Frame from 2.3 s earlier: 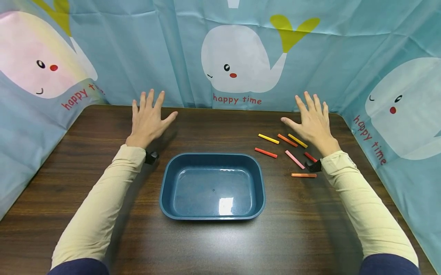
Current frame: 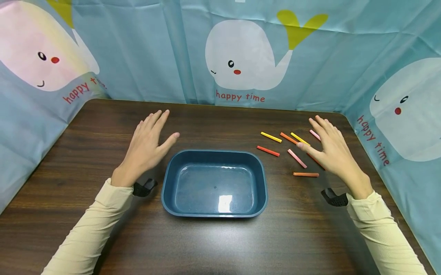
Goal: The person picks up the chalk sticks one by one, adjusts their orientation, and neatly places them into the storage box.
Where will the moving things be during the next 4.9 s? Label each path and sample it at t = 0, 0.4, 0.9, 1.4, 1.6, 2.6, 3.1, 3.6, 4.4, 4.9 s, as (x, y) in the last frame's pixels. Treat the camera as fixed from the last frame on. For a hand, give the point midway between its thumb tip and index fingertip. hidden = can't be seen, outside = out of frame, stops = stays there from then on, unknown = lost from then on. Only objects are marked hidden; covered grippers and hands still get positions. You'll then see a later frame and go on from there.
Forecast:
orange chalk stick: (306, 174) (306, 174) (306, 174) (306, 174) (306, 174) (306, 174) (304, 174) (300, 171) (289, 164) (277, 161)
right hand: (303, 131) (303, 139) (301, 146) (299, 157) (299, 162) (295, 174) (296, 177) (295, 173) (282, 163) (272, 159)

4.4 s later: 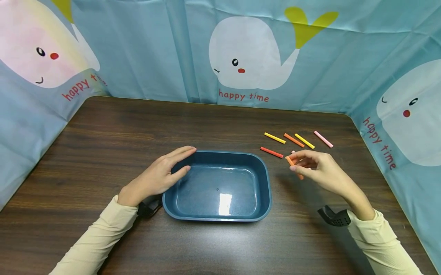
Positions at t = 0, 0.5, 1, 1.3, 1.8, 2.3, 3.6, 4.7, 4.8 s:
orange chalk stick: (294, 167) (283, 165) (269, 163) (259, 163) (243, 163) (229, 165) (203, 173) (190, 183) (189, 183)
right hand: (287, 166) (277, 161) (264, 158) (253, 157) (236, 156) (220, 158) (196, 167) (184, 179) (183, 179)

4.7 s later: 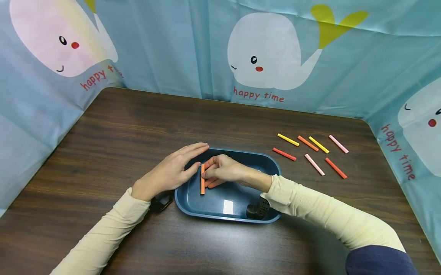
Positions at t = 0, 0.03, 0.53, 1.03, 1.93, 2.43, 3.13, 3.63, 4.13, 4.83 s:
right hand: (196, 175) (196, 176) (195, 176) (195, 177) (206, 176) (217, 170) (231, 162) (244, 155) (259, 146) (277, 142)

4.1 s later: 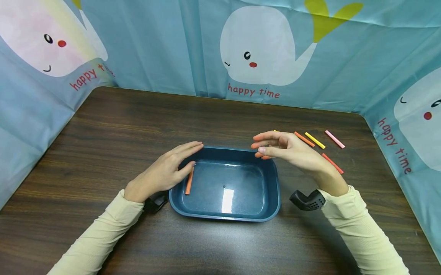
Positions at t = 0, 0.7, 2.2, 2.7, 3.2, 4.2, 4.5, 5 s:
orange chalk stick: (305, 139) (305, 139) (305, 139) (305, 139) (300, 137) (297, 137) (296, 139) (290, 143)
right hand: (254, 144) (272, 140) (294, 134) (295, 135) (296, 137) (295, 136) (293, 137) (285, 139)

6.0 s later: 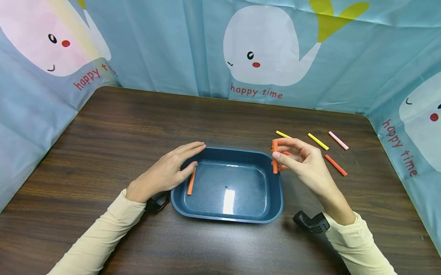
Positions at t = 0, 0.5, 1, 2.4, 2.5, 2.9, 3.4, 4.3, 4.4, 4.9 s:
orange chalk stick: (275, 157) (265, 163) (259, 169) (220, 172) (218, 172) (214, 166) (206, 175) (201, 179) (197, 180) (195, 181)
right hand: (271, 149) (260, 156) (252, 162) (212, 166) (210, 165) (208, 160) (200, 170) (196, 174) (197, 174) (197, 178)

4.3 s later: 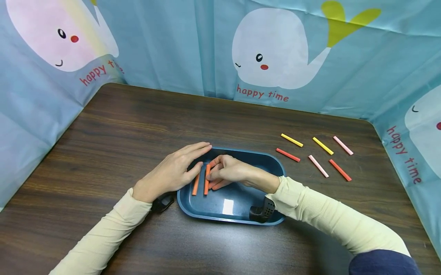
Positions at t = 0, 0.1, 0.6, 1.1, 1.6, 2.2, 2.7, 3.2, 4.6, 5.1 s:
right hand: (202, 174) (203, 174) (203, 178) (210, 176) (219, 170) (234, 164) (252, 160) (274, 151) (283, 152) (281, 155)

